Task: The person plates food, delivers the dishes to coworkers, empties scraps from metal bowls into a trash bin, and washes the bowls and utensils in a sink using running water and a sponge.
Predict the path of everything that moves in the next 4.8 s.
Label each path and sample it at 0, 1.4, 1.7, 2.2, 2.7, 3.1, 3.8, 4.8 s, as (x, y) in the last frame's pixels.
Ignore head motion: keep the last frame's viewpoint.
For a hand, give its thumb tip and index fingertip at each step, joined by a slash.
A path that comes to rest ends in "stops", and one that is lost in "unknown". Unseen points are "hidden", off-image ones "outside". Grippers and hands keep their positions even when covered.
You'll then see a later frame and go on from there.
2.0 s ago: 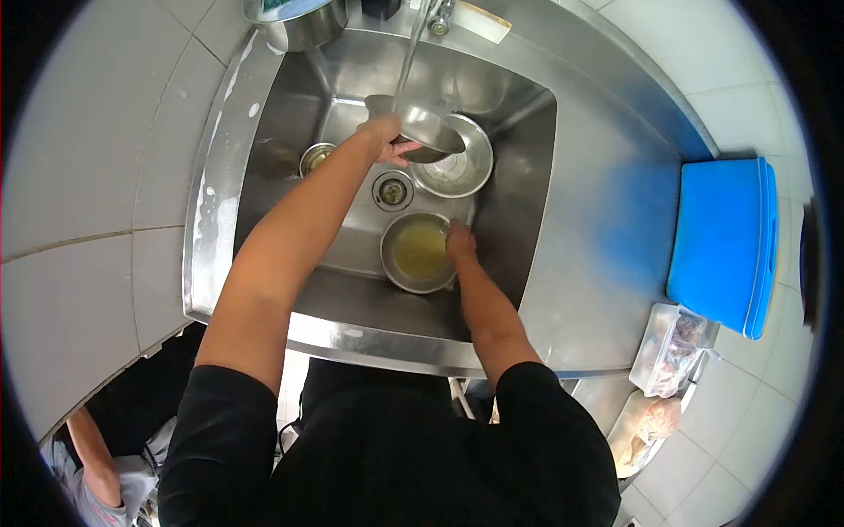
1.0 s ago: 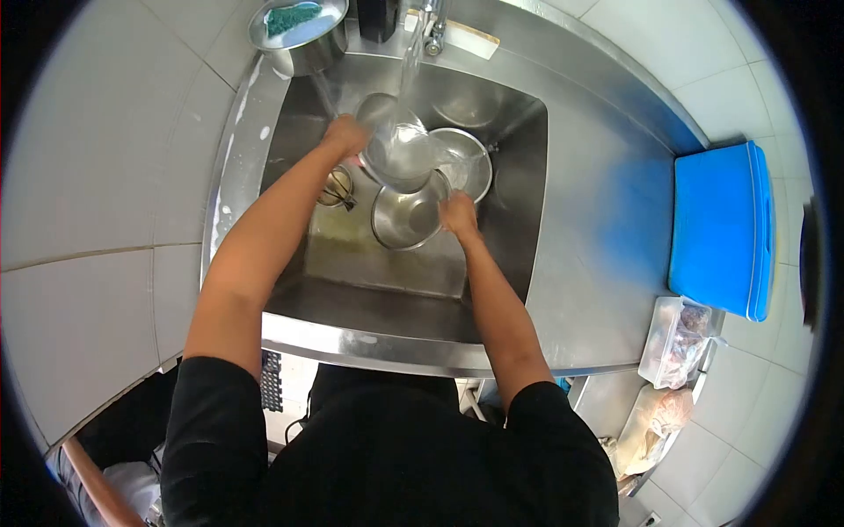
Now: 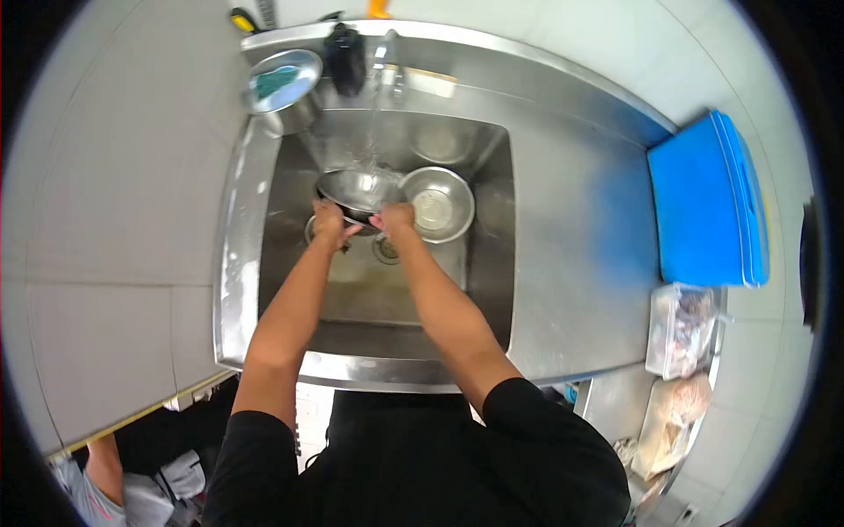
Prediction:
steel mixing bowl: (359, 190) (331, 198) (337, 202) hidden hidden hidden hidden hidden
steel mixing bowl: (435, 204) (414, 211) (374, 187) (393, 198) (386, 198) (394, 206) stops
round metal drain strainer: (388, 249) (388, 249) (388, 249) (388, 249) (388, 249) (390, 251) (390, 254) (434, 291)
left hand: (331, 199)/(322, 200) (322, 192)/(315, 162) (320, 199)/(300, 188) (372, 218)/(365, 216) (365, 204)/(376, 203) (363, 211)/(364, 214) (377, 195)/(371, 194) (396, 211)/(392, 213)
right hand: (384, 203)/(381, 204) (402, 190)/(410, 185) (355, 166)/(363, 154) (373, 222)/(374, 217) (406, 204)/(407, 205) (393, 258)/(395, 259) (408, 242)/(410, 245) (446, 286)/(445, 282)

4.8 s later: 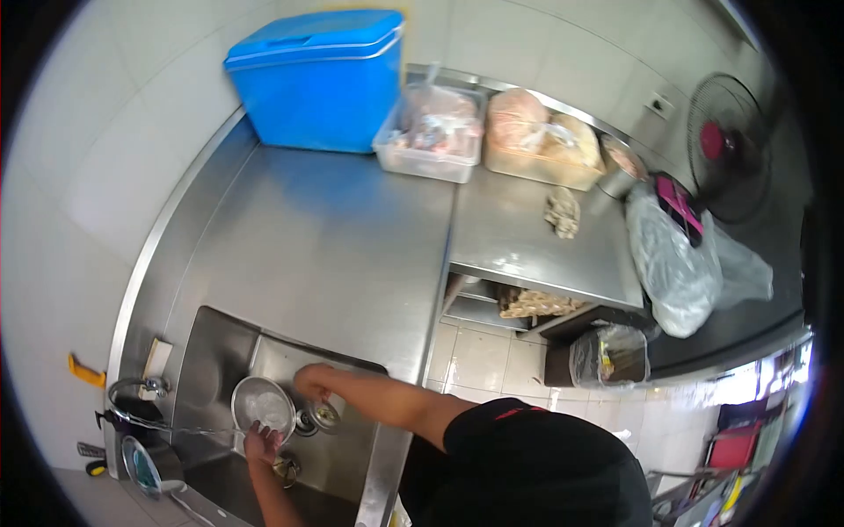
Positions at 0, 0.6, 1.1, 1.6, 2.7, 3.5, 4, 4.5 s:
round metal drain strainer: (324, 414) (600, 371) (662, 358) (624, 388) (323, 441) hidden hidden hidden
metal tongs: (261, 482) (261, 482) (261, 482) (261, 482) (261, 482) (261, 482) (261, 482) (288, 491)
left hand: (254, 423)/(259, 423) (510, 418)/(509, 413) (595, 427)/(590, 423) (652, 367)/(650, 362) (221, 457)/(221, 457) (308, 507)/(312, 507) (305, 512)/(310, 509) (301, 521)/(304, 515)
right hand: (324, 400)/(322, 399) (601, 369)/(599, 374) (663, 368)/(659, 373) (625, 389)/(626, 391) (327, 420)/(331, 421) (283, 461)/(279, 463) (293, 469)/(292, 467) (300, 480)/(300, 479)

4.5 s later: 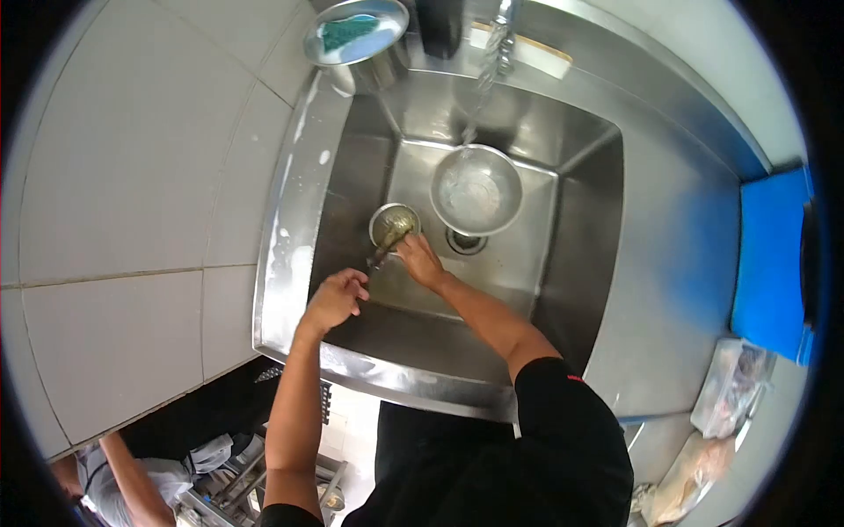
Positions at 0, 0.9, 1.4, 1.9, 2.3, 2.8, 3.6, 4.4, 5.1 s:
small steel cup: (394, 227) (467, 221) (498, 131) (473, 155) (500, 151) (343, 217) (341, 196) (479, 147) (306, 200)
metal tongs: (388, 244) (447, 213) (475, 198) stops
left hand: (357, 283)/(364, 282) (463, 137)/(462, 149) (457, 113)/(455, 108) (457, 127)/(457, 116) (475, 131)/(476, 125) (322, 230)/(327, 220) (296, 195)/(292, 196) (461, 123)/(472, 105) (291, 212)/(294, 191)
right hand: (403, 252)/(402, 250) (508, 198)/(504, 206) (498, 173)/(498, 177) (475, 119)/(468, 121) (510, 69)/(502, 54) (512, 100)/(517, 98) (520, 65)/(532, 90) (480, 93)/(485, 98) (483, 92)/(491, 91)

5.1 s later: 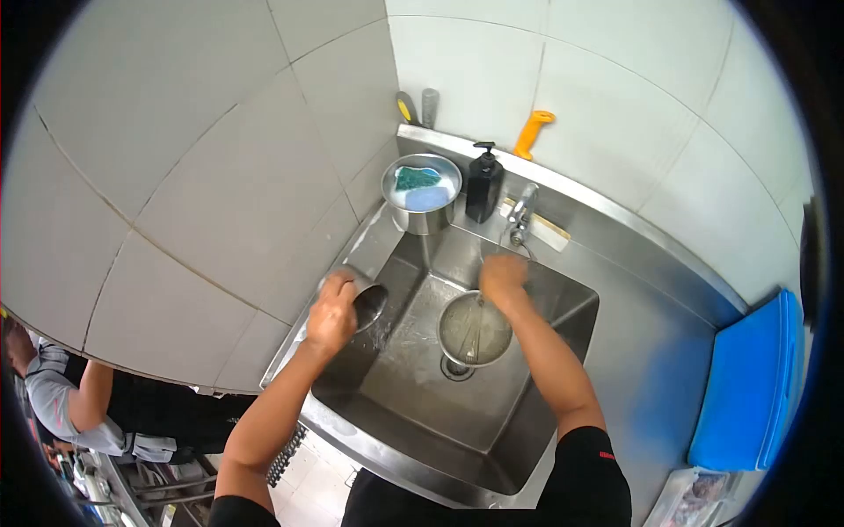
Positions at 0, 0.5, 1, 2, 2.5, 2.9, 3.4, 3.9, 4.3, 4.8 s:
small steel cup: (357, 298) (328, 311) (333, 310) (333, 311) (336, 310) (339, 303) (340, 291) (346, 294) stops
green scouring sponge: (417, 178) (417, 178) (412, 173) (415, 172) (411, 217) (346, 313) (350, 314) (355, 314) (354, 310) (352, 305)
left hand: (348, 302)/(355, 291) (324, 298)/(318, 300) (329, 294)/(328, 287) (326, 294)/(324, 286) (327, 289)/(325, 284) (328, 290)/(330, 283) (329, 279)/(335, 275) (328, 278)/(335, 273) (329, 276)/(338, 272) (335, 264)/(342, 267)
right hand: (494, 259)/(500, 259) (425, 203)/(416, 181) (424, 200)/(420, 183) (410, 192)/(421, 184) (409, 224)/(420, 207) (353, 299)/(340, 300) (329, 309)/(325, 294) (349, 316)/(346, 305) (331, 312)/(329, 303) (344, 316)/(344, 305)

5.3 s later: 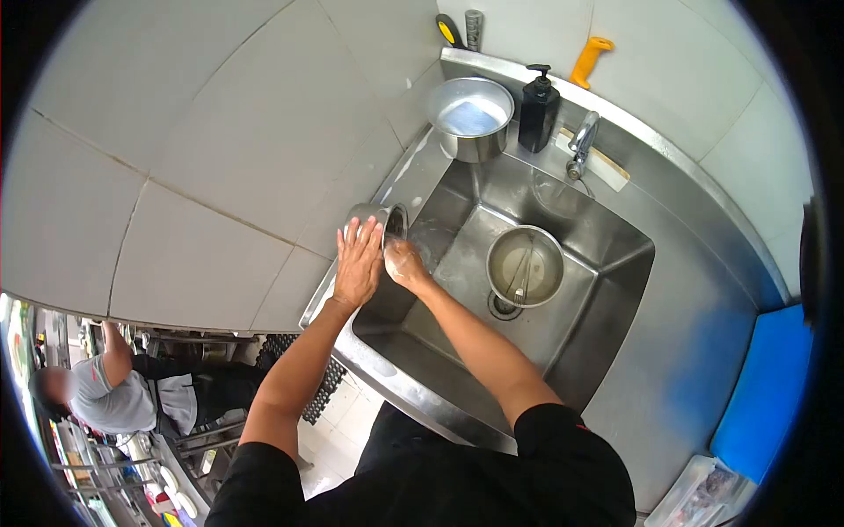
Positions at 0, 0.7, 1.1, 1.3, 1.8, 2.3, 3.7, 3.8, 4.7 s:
small steel cup: (378, 225) (393, 212) hidden hidden hidden hidden (520, 296) (530, 288) (514, 370)
green scouring sponge: hidden hidden hidden hidden hidden hidden (600, 324) (608, 344) (529, 327)
left hand: (374, 250)/(380, 226) (391, 205)/(392, 202) (386, 203)/(387, 211) (383, 211)/(385, 211) (381, 213)/(384, 211) (382, 211)/(385, 214) (506, 296)/(514, 290) (510, 314)/(517, 290) (514, 334)/(520, 332)
right hand: (384, 242)/(384, 246) (390, 234)/(386, 222) (399, 213)/(393, 207) (385, 235)/(383, 224) (388, 221)/(387, 209) (408, 249)/(407, 244) (611, 336)/(602, 313) (610, 359)/(610, 330) (534, 341)/(519, 324)

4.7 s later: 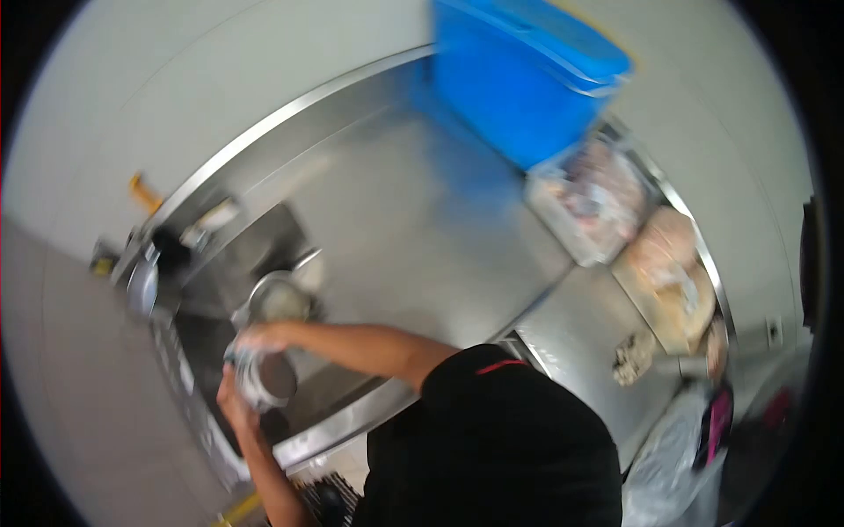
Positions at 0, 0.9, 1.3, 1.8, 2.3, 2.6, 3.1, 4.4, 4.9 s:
small steel cup: (266, 378) (227, 374) (269, 384) (248, 399) (276, 389) (236, 362) (240, 357) (362, 362) (362, 362)
metal tongs: (282, 311) (282, 311) (282, 311) (282, 311) (282, 311) (282, 311) (282, 311) (284, 308) (250, 327)
green scouring sponge: (237, 353) (262, 369) (255, 337) (224, 373) (254, 363) (263, 356) (274, 345) (298, 310) (300, 323)
left hand: (227, 367)/(240, 360) (213, 377)/(224, 387) (237, 369)/(246, 380) (191, 380)/(212, 387) (232, 368)/(250, 384) (214, 392)/(218, 363) (249, 362)/(247, 363) (300, 329)/(299, 330) (260, 343)/(264, 343)
right hand: (244, 355)/(237, 357) (248, 354)/(240, 371) (248, 327)/(247, 331) (220, 381)/(221, 373) (247, 367)/(247, 364) (247, 342)/(238, 346) (268, 337)/(268, 339) (290, 296)/(297, 298) (291, 302)/(287, 311)

